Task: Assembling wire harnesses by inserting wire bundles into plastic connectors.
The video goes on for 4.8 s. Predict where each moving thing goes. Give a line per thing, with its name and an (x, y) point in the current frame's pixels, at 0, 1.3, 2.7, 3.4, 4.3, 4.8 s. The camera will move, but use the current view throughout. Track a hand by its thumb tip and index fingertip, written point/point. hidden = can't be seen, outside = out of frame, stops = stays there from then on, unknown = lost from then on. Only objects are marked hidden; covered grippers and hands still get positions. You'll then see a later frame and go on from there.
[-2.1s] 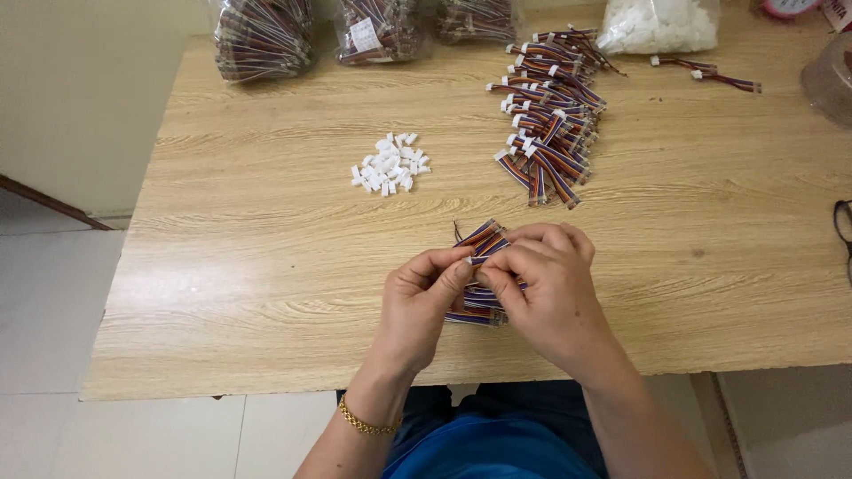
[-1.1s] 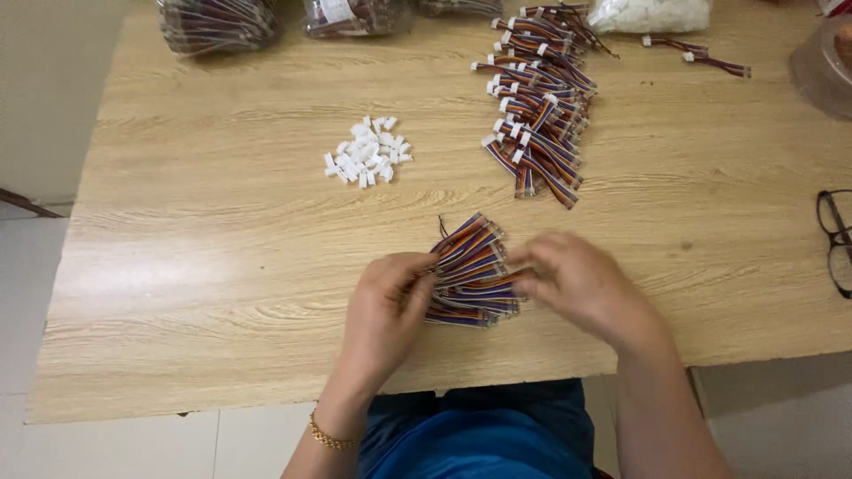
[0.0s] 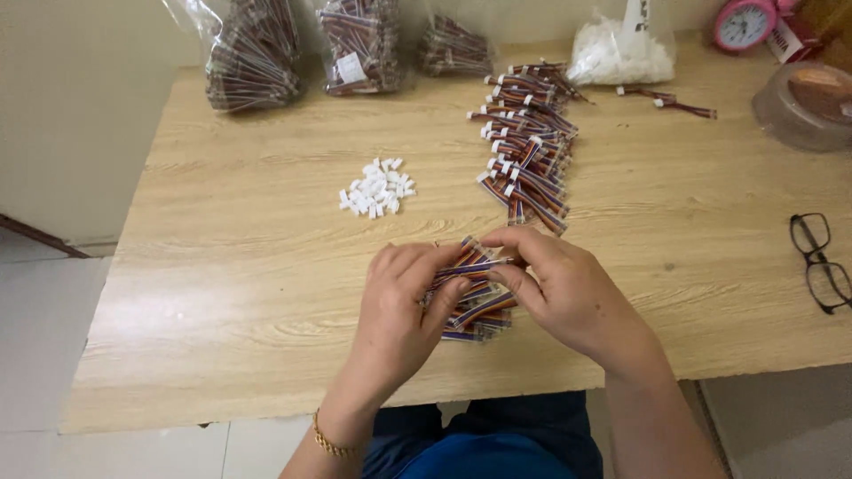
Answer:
multicolored ribbon wire bundle: (471, 269) (473, 275) (473, 281) (476, 290) (472, 276) (463, 278)
left hand: (463, 279)/(459, 248) (469, 290)/(473, 304) (464, 285)/(463, 282) (463, 294)/(463, 295) (424, 258)/(457, 271) (450, 275)/(455, 274)
right hand: (493, 272)/(484, 240) (486, 276)/(482, 238) (477, 278)/(483, 281) (480, 292)/(480, 293) (475, 280)/(476, 290) (462, 286)/(463, 290)

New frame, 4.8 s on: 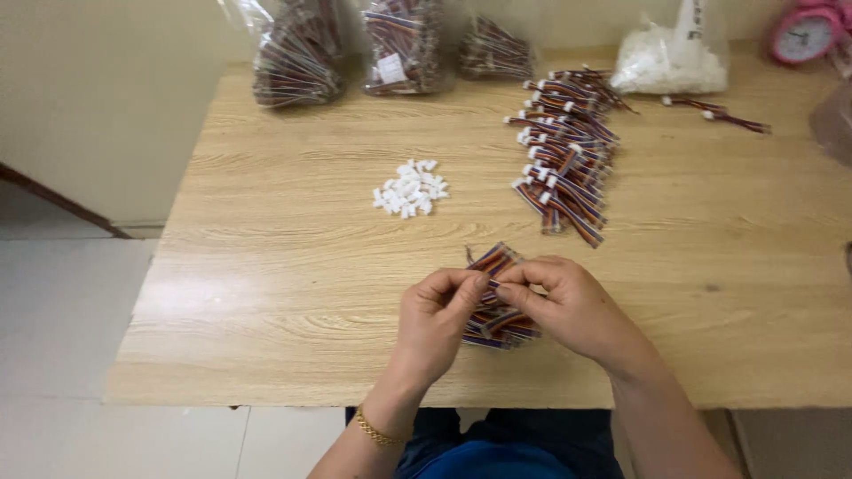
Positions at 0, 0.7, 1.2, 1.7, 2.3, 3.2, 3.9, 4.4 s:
multicolored ribbon wire bundle: (495, 283) (504, 266) (499, 252) (488, 284) (500, 285) stops
small white plastic connector: hidden hidden hidden hidden (464, 273) (478, 285) stops
left hand: (482, 279)/(486, 279) (434, 215)/(418, 212) (473, 258)/(468, 253) (473, 281)/(478, 269) (454, 271)/(462, 259) (465, 276)/(483, 266) stops
right hand: (494, 291)/(495, 295) (506, 270)/(505, 279) (502, 254)/(499, 258) (487, 287)/(482, 294) (505, 294)/(502, 299) (500, 299)/(498, 309) (505, 302)/(502, 310) (506, 302)/(508, 312)

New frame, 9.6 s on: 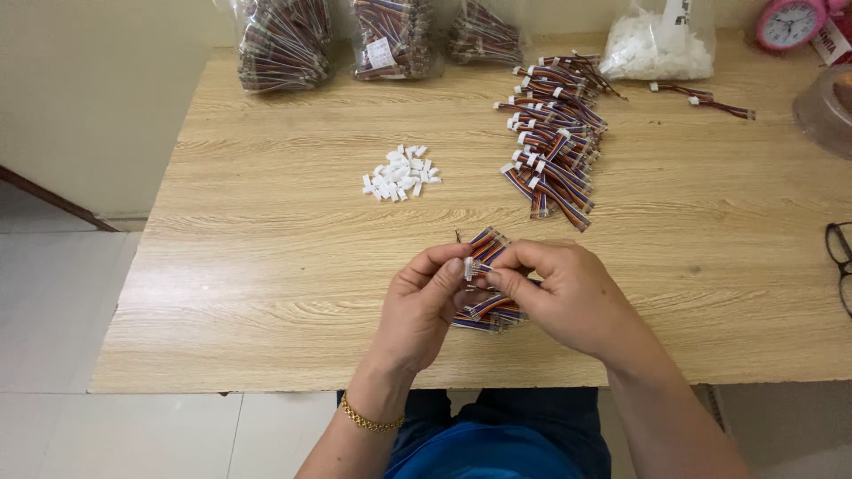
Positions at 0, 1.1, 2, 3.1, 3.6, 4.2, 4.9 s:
left hand: (456, 264)/(467, 250) (463, 269)/(475, 265) (463, 269)/(470, 275) (468, 298)/(465, 253) (448, 271)/(451, 249) (452, 279)/(463, 259) (456, 278)/(467, 258)
right hand: (494, 274)/(492, 285) (489, 277)/(484, 281) stops

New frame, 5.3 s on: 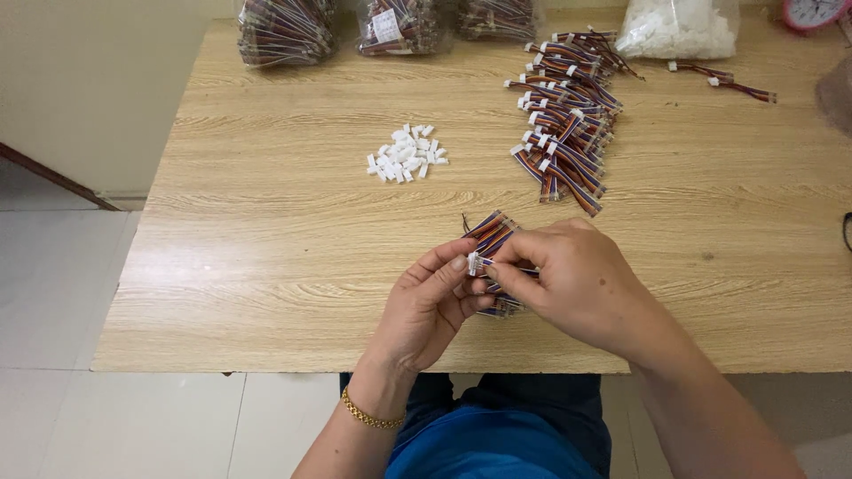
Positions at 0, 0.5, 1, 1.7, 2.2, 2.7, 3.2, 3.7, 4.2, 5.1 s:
small white plastic connector: (474, 263) (471, 263) (473, 261) (473, 262) (470, 264) (470, 264) (465, 265) (455, 267) (463, 256) (468, 261)
left hand: (463, 262)/(476, 244) (461, 262)/(471, 244) (464, 264)/(472, 245) (466, 263)/(471, 244) (461, 265)/(469, 246) (462, 267)/(468, 248) (457, 271)/(461, 254) (450, 268)/(454, 249) (454, 259)/(458, 240) (461, 265)/(465, 247)
right hand: (495, 267)/(504, 275) (491, 272)/(503, 277) (493, 270)/(499, 282) (494, 266)/(501, 276) (491, 269)/(497, 281) (494, 268)/(498, 279) (486, 276)/(501, 282) (484, 273)/(483, 274) (486, 269)/(483, 273) (495, 269)/(494, 274)

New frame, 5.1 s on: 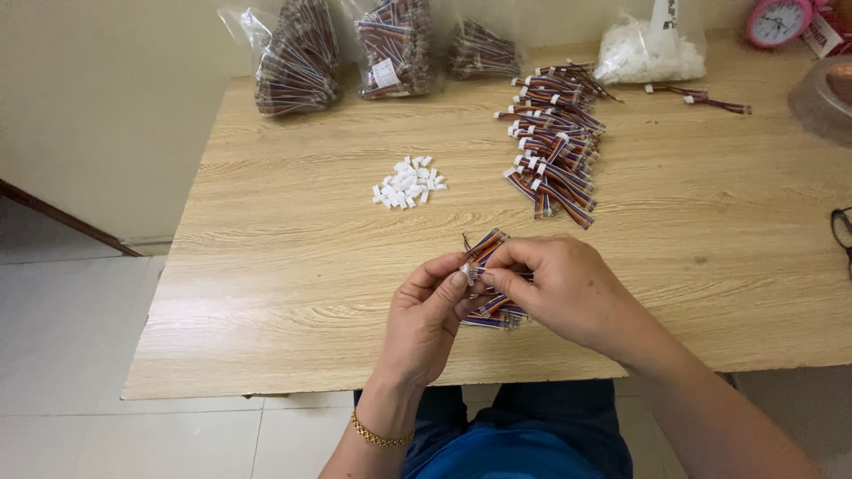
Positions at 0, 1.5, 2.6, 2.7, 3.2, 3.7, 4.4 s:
multicolored ribbon wire bundle: (483, 271) (480, 281) (479, 279) (481, 279) (478, 287) (478, 290) (475, 294)
small white plastic connector: (467, 271) (466, 284) (466, 280) (468, 280) (466, 288) stops
left hand: (461, 275)/(464, 259) (461, 287)/(464, 268) (468, 287)/(469, 272) (470, 286)/(469, 272) (466, 292)/(470, 276) (466, 294)/(473, 286) (460, 295)/(468, 287)
right hand: (490, 275)/(490, 280) (494, 284)/(501, 290) (492, 277)/(497, 280) (494, 280)/(498, 284) (489, 288)/(500, 291) (489, 289)/(504, 296) (485, 291)/(500, 301)

